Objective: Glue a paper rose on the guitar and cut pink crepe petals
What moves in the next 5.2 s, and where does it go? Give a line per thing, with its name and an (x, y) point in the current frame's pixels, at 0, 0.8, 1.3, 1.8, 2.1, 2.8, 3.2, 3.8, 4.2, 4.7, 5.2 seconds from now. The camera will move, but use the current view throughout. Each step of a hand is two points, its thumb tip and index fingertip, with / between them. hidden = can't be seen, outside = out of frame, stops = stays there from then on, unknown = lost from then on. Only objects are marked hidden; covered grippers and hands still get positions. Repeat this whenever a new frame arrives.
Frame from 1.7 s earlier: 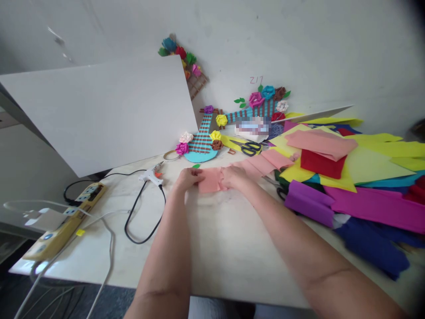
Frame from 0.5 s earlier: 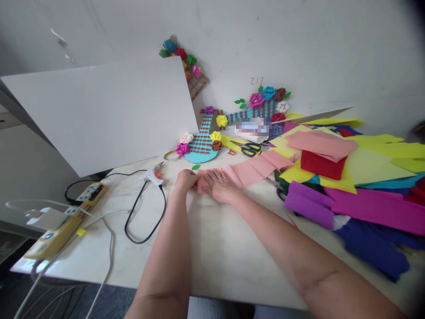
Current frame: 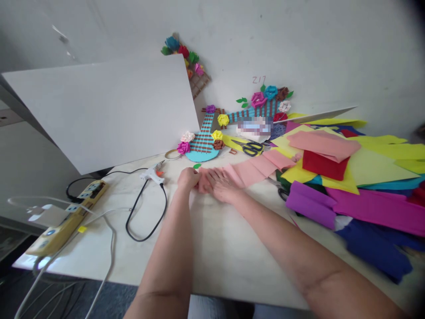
long pink crepe paper strip: (242, 174) (241, 173) (242, 173) (243, 169) (243, 172) (242, 168) (240, 174) (244, 165) stops
black-handled scissors with silver blades: (278, 184) (278, 184) (278, 184) (278, 184) (279, 186) (269, 186) (261, 169) (235, 166) (238, 167) (237, 171) (235, 169)
left hand: (199, 175)/(199, 177) (197, 165)/(194, 164) (216, 169)/(215, 162) (221, 175)/(222, 168) (226, 176)/(221, 166) (225, 175)/(221, 167) (222, 175)/(222, 168) (220, 176)/(223, 169) (214, 165)/(212, 158) (215, 174)/(216, 164) (222, 175)/(220, 167)
right hand: (205, 183)/(207, 172) (204, 184)/(205, 173) (206, 186)/(203, 173) (225, 183)/(223, 176) (272, 176)/(268, 171) (268, 186)/(260, 180) (259, 167)/(256, 169) (235, 170)/(236, 173) (233, 171)/(232, 171) (230, 168)/(233, 174) (237, 176)/(230, 169)

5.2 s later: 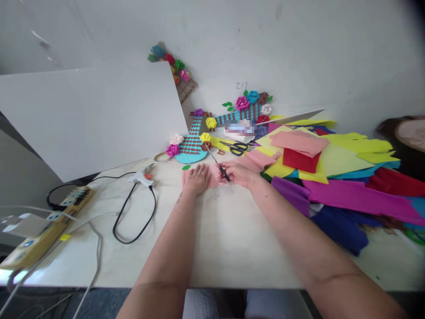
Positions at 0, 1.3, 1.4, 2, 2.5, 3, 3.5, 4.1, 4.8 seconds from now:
black-handled scissors with silver blades: (220, 167) (222, 176) (222, 177) (214, 174) stops
left hand: (210, 174)/(208, 167) (192, 167)/(186, 164) (192, 169)/(182, 168) (202, 178)/(183, 174) (201, 179)/(182, 172) (202, 178)/(183, 169) (201, 180)/(180, 168) (202, 179)/(190, 177) (203, 179)/(199, 176)
right hand: (222, 174)/(216, 167) (216, 174)/(217, 178) (217, 174)/(218, 178) (211, 177)/(212, 175) (205, 181)/(209, 179) (208, 179)/(210, 177) (206, 182)/(208, 178) (207, 179)/(208, 177) (208, 178)/(209, 178)

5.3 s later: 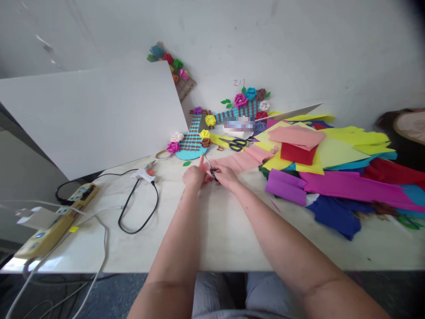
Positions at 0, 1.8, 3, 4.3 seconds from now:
black-handled scissors with silver blades: (212, 170) (221, 170) (217, 169) (217, 168)
right hand: (207, 171)/(209, 172) (220, 169)/(221, 177) (215, 167)/(217, 176) (214, 166)/(216, 175)

